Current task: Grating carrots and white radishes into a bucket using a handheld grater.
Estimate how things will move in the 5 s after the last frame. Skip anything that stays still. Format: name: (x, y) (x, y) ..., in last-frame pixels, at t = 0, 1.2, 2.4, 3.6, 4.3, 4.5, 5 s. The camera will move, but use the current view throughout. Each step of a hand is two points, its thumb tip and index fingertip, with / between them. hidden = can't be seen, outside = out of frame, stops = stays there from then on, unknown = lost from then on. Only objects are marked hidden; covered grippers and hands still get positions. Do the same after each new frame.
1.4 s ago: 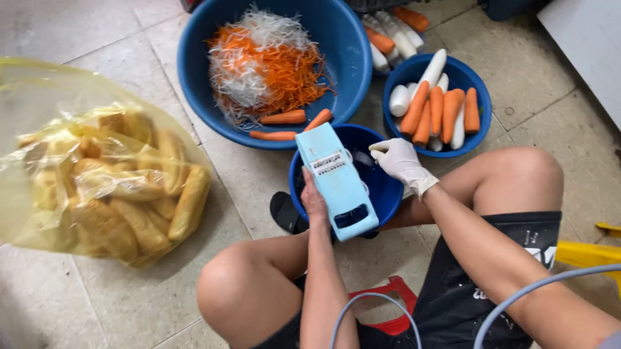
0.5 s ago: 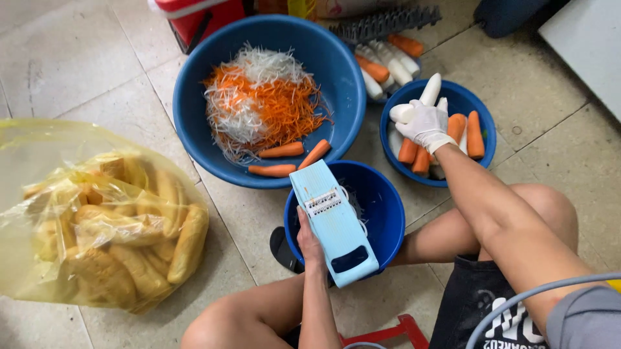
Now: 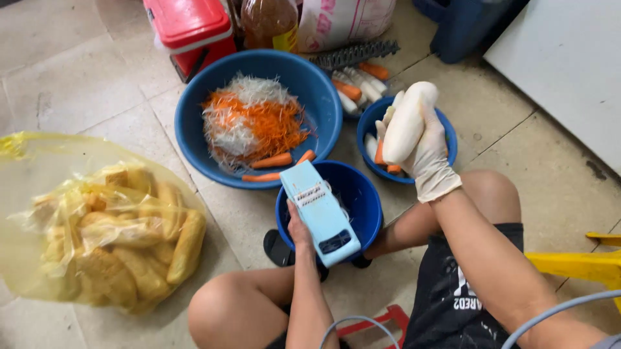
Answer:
light blue handheld grater: (319, 212) (297, 206) (313, 212) (319, 217) (313, 214) (318, 214) (320, 215)
thick peeled white radish: (408, 122) (321, 212) (319, 223) (284, 167) (312, 217) (291, 182) (289, 174)
left hand: (289, 200)/(313, 186) (268, 195)/(289, 174) (288, 207)/(307, 204) stops
right hand: (427, 98)/(402, 96) (328, 222)/(330, 213) (320, 238)/(329, 203) (282, 180)/(291, 149) (332, 235)/(305, 217) (290, 195)/(292, 165) (298, 195)/(288, 171)

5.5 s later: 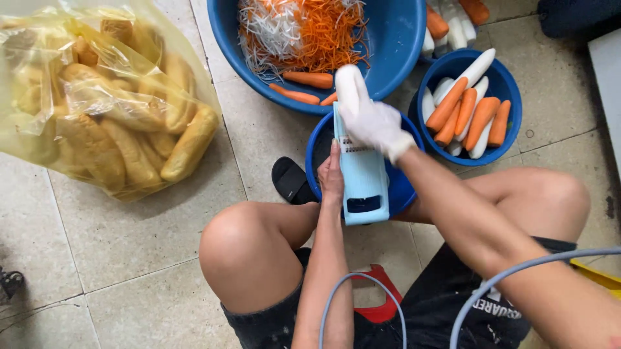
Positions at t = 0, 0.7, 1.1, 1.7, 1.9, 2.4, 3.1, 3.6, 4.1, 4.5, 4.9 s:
light blue handheld grater: (361, 163) (355, 162) (362, 167) (350, 156) (354, 162) stops
thick peeled white radish: (350, 93) (364, 145) (353, 98) (357, 168) (349, 132) (346, 126) (354, 119) (348, 111) (356, 103) (384, 166) (385, 158)
right hand: (346, 111)/(353, 86) (375, 179)/(358, 145) (351, 119)/(354, 84) (364, 196)/(350, 161) (343, 150)/(360, 112) (343, 139)/(359, 101) (351, 137)/(354, 100) (348, 134)/(346, 95) (349, 105)/(361, 77) (398, 149)/(372, 157) (387, 159)/(375, 150)

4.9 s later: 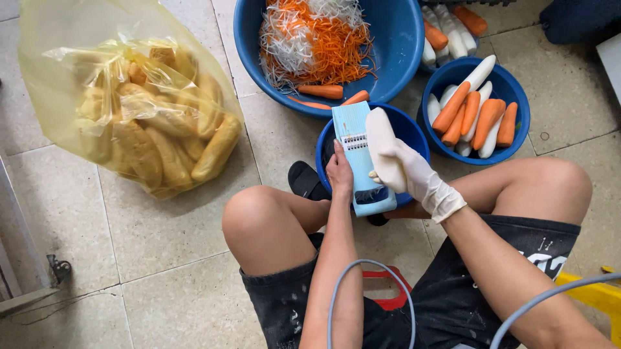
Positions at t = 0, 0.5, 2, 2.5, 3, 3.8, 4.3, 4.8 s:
thick peeled white radish: (384, 148) (368, 171) (356, 139) (357, 145) (366, 92) (383, 153) (373, 172) (371, 172)
right hand: (384, 149)/(376, 143) (361, 190)/(377, 151) (360, 159)/(364, 130) (367, 166)/(351, 141) (365, 105)/(362, 88) (378, 160)/(386, 143) (376, 185)/(377, 155) (375, 180)/(377, 157)

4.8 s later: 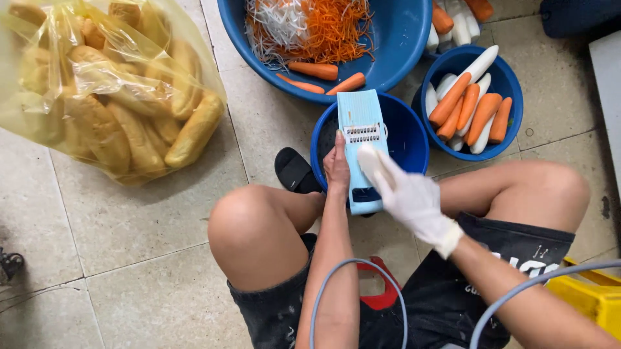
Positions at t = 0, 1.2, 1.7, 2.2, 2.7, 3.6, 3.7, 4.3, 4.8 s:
thick peeled white radish: (374, 170) (354, 88) (356, 86) (356, 87) (356, 98) (358, 89) (363, 108) (373, 172) (374, 171)
right hand: (378, 179)/(381, 153) (358, 93)/(362, 71) (363, 95)/(366, 71) (359, 88)/(363, 67) (360, 98)/(364, 78) (362, 93)/(365, 78) (367, 104)/(369, 88) (379, 180)/(379, 159) (378, 176)/(379, 157)

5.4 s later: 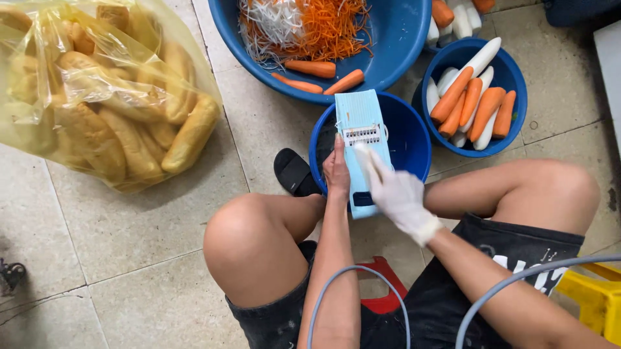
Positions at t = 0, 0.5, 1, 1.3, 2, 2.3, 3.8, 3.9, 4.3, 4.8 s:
thick peeled white radish: (368, 165) (360, 154) (363, 152) (382, 94) (370, 148) (389, 141) (361, 95) (370, 148) (360, 98) (361, 118)
left hand: (337, 138)/(353, 141) (338, 138)/(355, 146) (338, 136)/(354, 142) (338, 138)/(357, 144) (337, 132)/(357, 117) (343, 129)/(370, 118) (337, 132)/(354, 140) stops
right hand: (371, 172)/(367, 150) (362, 155)/(359, 135) (366, 158)/(361, 138) (380, 98)/(377, 73) (369, 146)/(368, 152) (387, 140)/(394, 159) (360, 86)/(356, 79) (372, 149)/(373, 133) (363, 94)/(357, 78) (360, 108)/(358, 98)

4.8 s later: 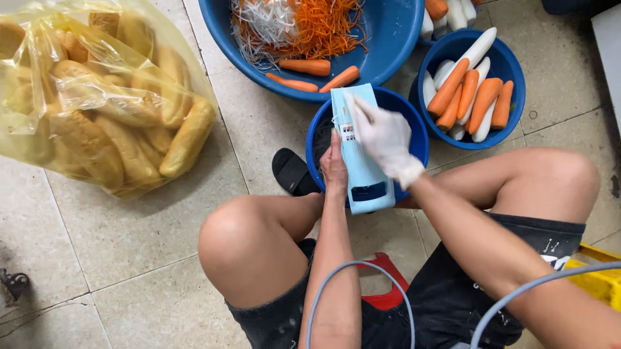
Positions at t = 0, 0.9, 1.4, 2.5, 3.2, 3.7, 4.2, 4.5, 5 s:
thick peeled white radish: (354, 116) (347, 80) (347, 84) (370, 156) (375, 166) (379, 164) (382, 165) (360, 83) (350, 86)
right hand: (352, 106)/(349, 96) (346, 69)/(355, 76) (349, 80)/(357, 86) (372, 163)/(379, 165) (375, 165)/(382, 168) (378, 166)/(385, 169) (378, 161)/(384, 167) (360, 81)/(368, 91) (346, 80)/(355, 90)

